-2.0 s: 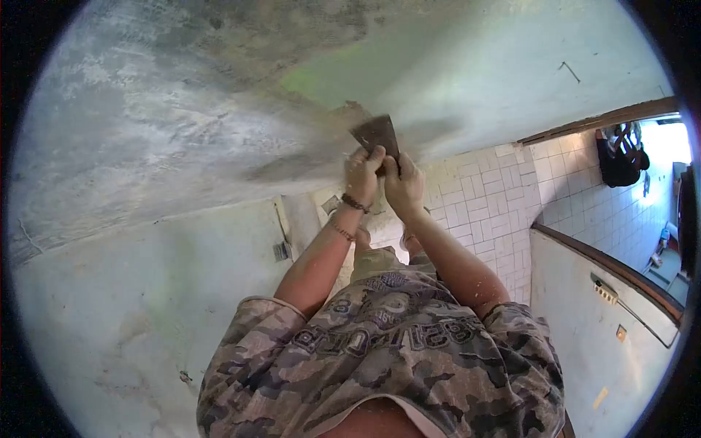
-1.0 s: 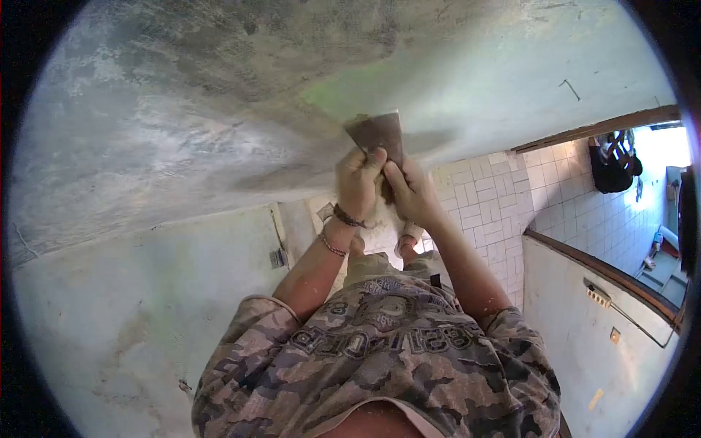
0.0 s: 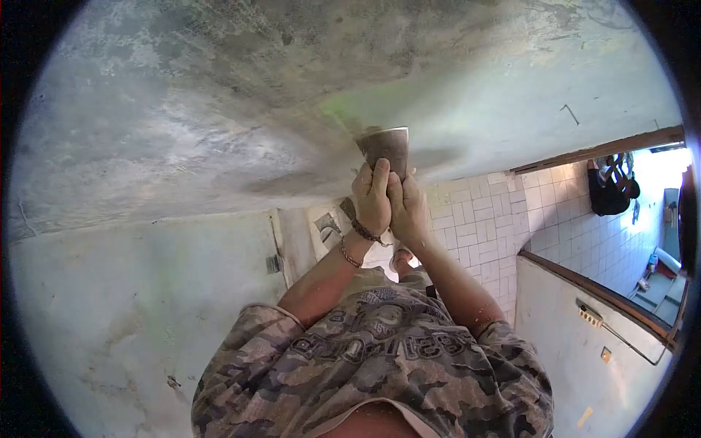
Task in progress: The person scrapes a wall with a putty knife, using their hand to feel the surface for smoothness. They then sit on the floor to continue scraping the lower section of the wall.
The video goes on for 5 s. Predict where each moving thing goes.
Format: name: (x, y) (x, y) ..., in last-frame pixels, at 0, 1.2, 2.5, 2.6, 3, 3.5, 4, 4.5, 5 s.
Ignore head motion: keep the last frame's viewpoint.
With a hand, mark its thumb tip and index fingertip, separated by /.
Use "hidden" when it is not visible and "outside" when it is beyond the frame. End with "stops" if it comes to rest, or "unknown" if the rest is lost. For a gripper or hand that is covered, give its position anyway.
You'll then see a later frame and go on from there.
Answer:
metal putty knife: (387, 153) (378, 136) (394, 133) (395, 128) (395, 127) (383, 131) (383, 139) (376, 144) (378, 136)
left hand: (378, 152)/(395, 157) (386, 153)/(383, 153) (385, 138)/(406, 143) (384, 137)/(406, 141) (383, 130)/(400, 150) (374, 142)/(390, 142) (374, 149)/(385, 160) (365, 151)/(382, 158) (367, 140)/(383, 152)
right hand: (387, 173)/(387, 163) (381, 168)/(377, 163) (397, 163)/(392, 163) (397, 163)/(391, 166) (395, 160)/(390, 159) (385, 163)/(383, 158) (382, 168)/(378, 164) (376, 172)/(375, 169) (380, 166)/(377, 163)

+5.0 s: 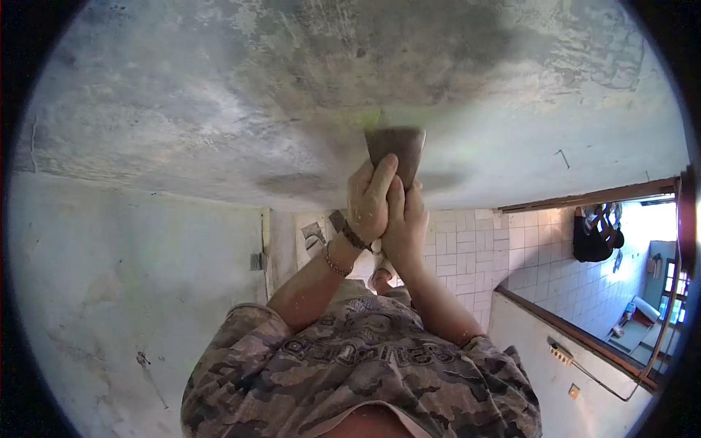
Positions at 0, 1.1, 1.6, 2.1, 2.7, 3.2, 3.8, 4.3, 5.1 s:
metal putty knife: (396, 151) (409, 141) (389, 145) (394, 149) (393, 153) (399, 141) (396, 147) (403, 132) (330, 232)
left hand: (388, 152)/(398, 166) (401, 151)/(408, 169) (381, 153)/(391, 166) (386, 151)/(398, 165) (383, 153)/(395, 170) (387, 146)/(402, 164) (384, 149)/(396, 167) (398, 142)/(403, 168) (327, 231)/(337, 237)
right hand: (393, 177)/(389, 175) (404, 175)/(395, 174) (389, 178)/(383, 180) (391, 177)/(386, 175) (390, 179)/(384, 181) (397, 174)/(388, 177) (390, 180)/(384, 176) (402, 169)/(398, 169) (327, 276)/(322, 276)

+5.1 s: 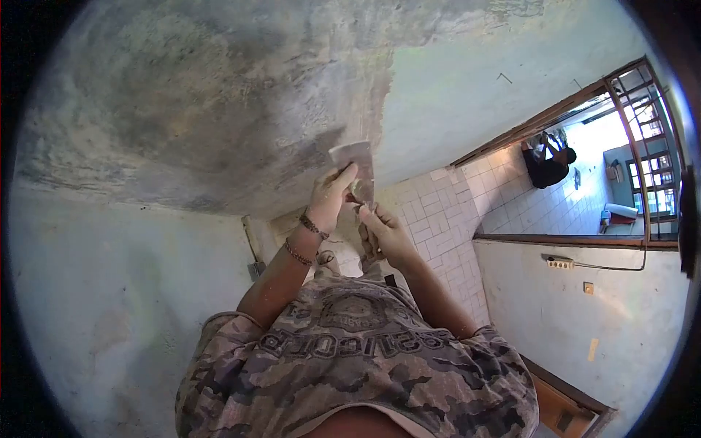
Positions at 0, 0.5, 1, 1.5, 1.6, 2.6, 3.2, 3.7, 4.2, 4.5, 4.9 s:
metal putty knife: (357, 169) (383, 93) (378, 83) (379, 80) (377, 80) (439, 162) (422, 201) (424, 158) (411, 161) (417, 169) (404, 180)
left hand: (356, 166)/(363, 172) (390, 110)/(392, 105) (377, 102)/(379, 103) (368, 95)/(373, 93) (373, 94)/(378, 92) (373, 93)/(382, 55) (356, 133)/(363, 99) (363, 135)/(359, 112) (353, 156)/(351, 150) (347, 160)/(348, 148) (346, 160)/(348, 151)
right hand: (366, 209)/(358, 216) (393, 139)/(373, 159) (376, 135)/(352, 150) (366, 118)/(333, 134) (366, 120)/(335, 137) (428, 183)/(436, 178) (423, 228)/(430, 217) (427, 185)/(429, 172) (404, 179)/(411, 168) (411, 187)/(419, 176) (401, 198)/(408, 187)

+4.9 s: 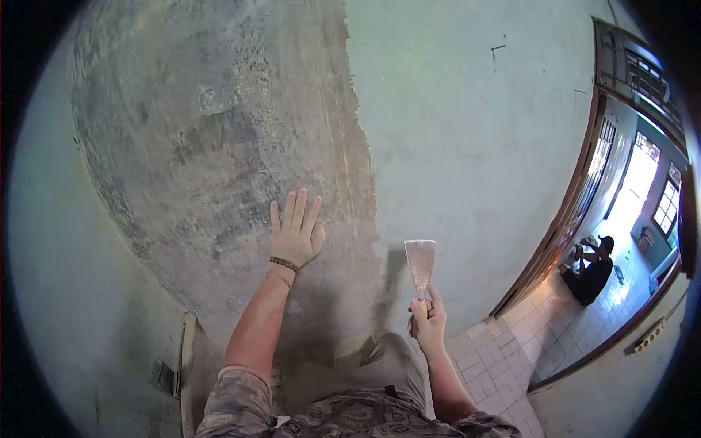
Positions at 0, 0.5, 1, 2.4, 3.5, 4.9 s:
metal putty knife: (421, 268) (403, 254) (397, 260) (386, 273) (393, 245) (391, 231)
left hand: (318, 224)/(317, 196) (318, 230)/(316, 204) (393, 270)/(398, 272) (390, 276)/(396, 287) (398, 247)/(407, 263) (404, 246)/(399, 231)
right hand: (418, 300)/(429, 284) (409, 286)/(394, 288) (404, 284)/(393, 285) (396, 296)/(383, 296) (408, 272)/(396, 280) (405, 255)/(395, 252)

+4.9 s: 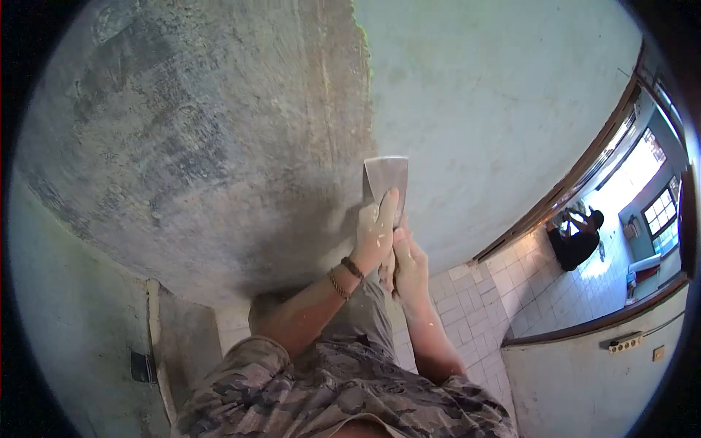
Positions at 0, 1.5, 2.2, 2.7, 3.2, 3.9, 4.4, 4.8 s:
metal putty knife: (388, 184) (408, 113) (429, 24) (426, 69) (416, 87) outside outside hidden
left hand: (404, 206)/(398, 183) (420, 117)/(429, 148) (435, 45)/(445, 83) (434, 75)/(445, 111) (429, 74)/(437, 113) outside/(444, 7) outside/(441, 14) outside
right hand: (405, 224)/(390, 213) (431, 176)/(412, 193) (462, 109)/(435, 132) (456, 147)/(427, 162) (445, 149)/(414, 167) (472, 19)/(445, 37) (465, 36)/(438, 68) outside

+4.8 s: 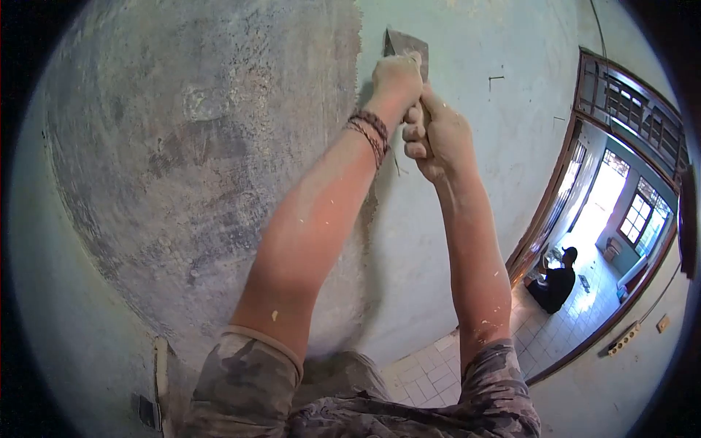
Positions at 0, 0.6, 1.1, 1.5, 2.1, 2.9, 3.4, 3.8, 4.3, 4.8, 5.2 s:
metal putty knife: (409, 51) (409, 55) (402, 20) (406, 12) (405, 20) (400, 20) (396, 17) (394, 6) (427, 18) (404, 40) (370, 298)
left hand: (415, 64)/(417, 83) (419, 48)/(420, 67) (413, 29)/(421, 48) (421, 20)/(424, 38) (420, 29)/(422, 47) (425, 61)/(435, 49) (426, 50)/(430, 44) (427, 41)/(433, 37) (427, 26)/(426, 25) (421, 82)/(430, 73) (383, 319)/(389, 303)
right hand: (424, 94)/(416, 109) (431, 85)/(426, 97) (419, 50)/(413, 64) (422, 42)/(418, 54) (426, 50)/(422, 63) (439, 54)/(427, 42) (434, 47)/(421, 54) (437, 38)/(432, 46) (432, 20)/(423, 27) (431, 88)/(419, 84) (389, 326)/(389, 313)

